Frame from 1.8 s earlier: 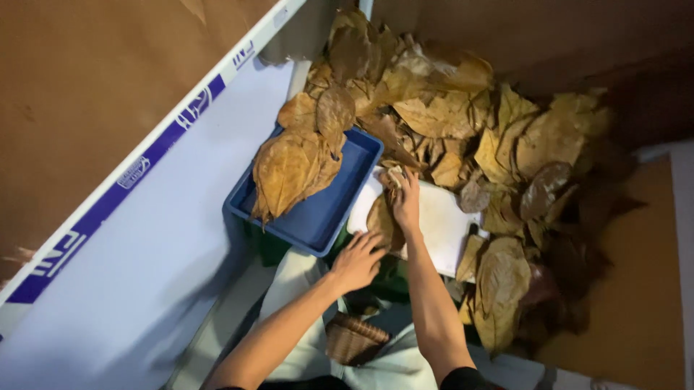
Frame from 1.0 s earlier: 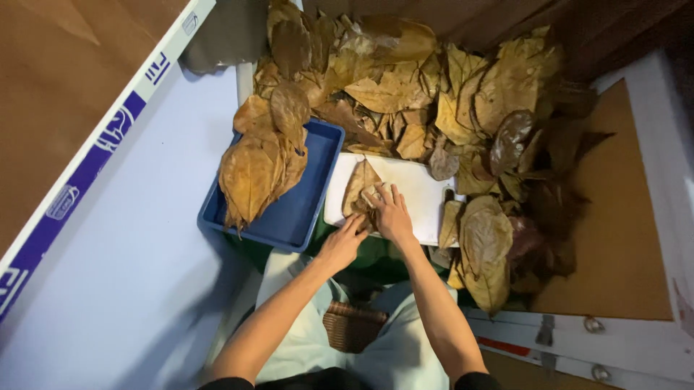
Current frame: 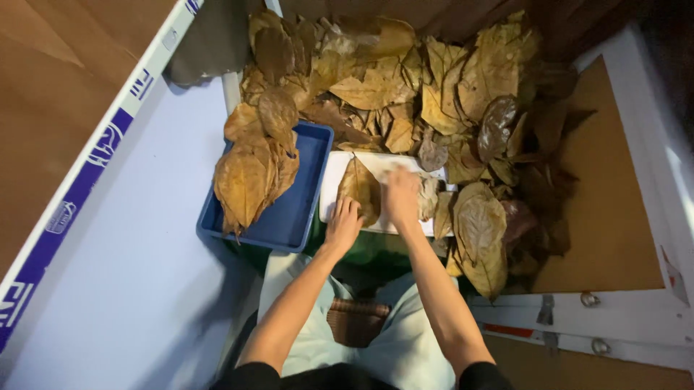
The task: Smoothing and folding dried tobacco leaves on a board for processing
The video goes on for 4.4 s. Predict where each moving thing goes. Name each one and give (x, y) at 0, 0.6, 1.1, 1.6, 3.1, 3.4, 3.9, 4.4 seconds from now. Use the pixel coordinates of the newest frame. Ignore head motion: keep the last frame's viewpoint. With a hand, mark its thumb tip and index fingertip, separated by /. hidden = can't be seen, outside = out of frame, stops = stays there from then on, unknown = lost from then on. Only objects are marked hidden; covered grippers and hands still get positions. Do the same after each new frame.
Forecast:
crumpled stained wiping cloth: (427, 197) (427, 197) (412, 191) (356, 207) (359, 186) (352, 156) (370, 202) (364, 195)
left hand: (365, 219)/(359, 210) (348, 204)/(344, 199) (364, 236)/(361, 215) (362, 246)/(356, 232) (365, 243)/(359, 224) (364, 239)/(361, 221) (367, 242)/(362, 234) (367, 241)/(367, 231)
right hand: (383, 183)/(388, 176) (368, 179)/(363, 173) (396, 206)/(404, 181) (357, 223)/(346, 208) (359, 198)/(353, 188) (356, 164)/(352, 155) (376, 206)/(368, 198) (370, 212)/(356, 197)

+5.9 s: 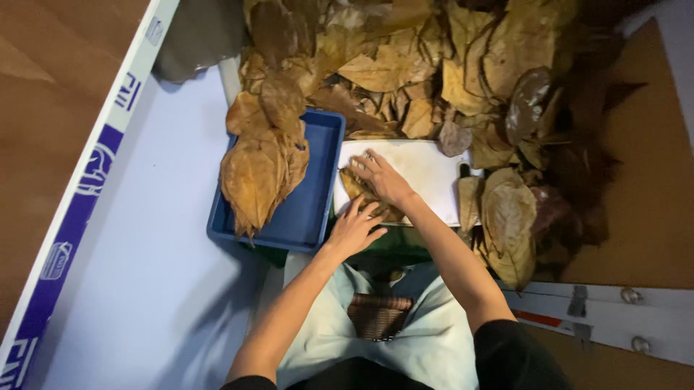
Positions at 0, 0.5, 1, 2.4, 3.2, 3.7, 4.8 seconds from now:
small brown dried leaf: (367, 192) (379, 192) (391, 188) (392, 185) (387, 189) (385, 183) (378, 184)
crumpled stained wiping cloth: (361, 166) (411, 160) (371, 188) (380, 199) (426, 161) (379, 208) (410, 196)
left hand: (387, 231)/(381, 220) (386, 224)/(387, 212) (368, 227)/(378, 215) (361, 218)/(370, 207) (363, 225)/(367, 206) (364, 232)/(371, 217) (377, 226)/(376, 208)
right hand: (363, 176)/(350, 166) (428, 160)/(426, 137) (370, 193)/(371, 187) (388, 215)/(375, 187) (423, 159)/(435, 145) (373, 224)/(375, 205) (417, 200)/(429, 189)

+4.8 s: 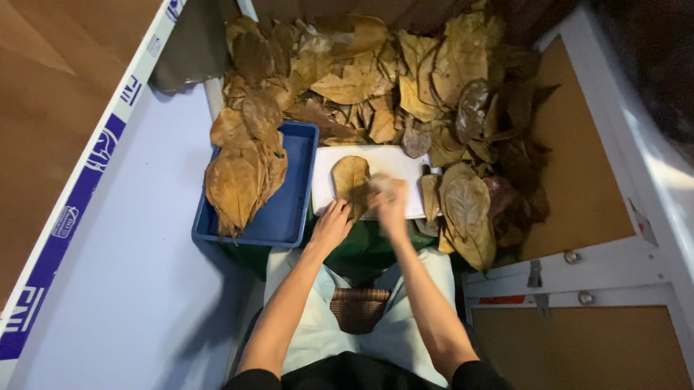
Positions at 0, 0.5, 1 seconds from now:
crumpled stained wiping cloth: (380, 188) (358, 198) (354, 154)
right hand: (386, 193)/(395, 181) (359, 208)/(355, 193) (355, 162)/(354, 149)

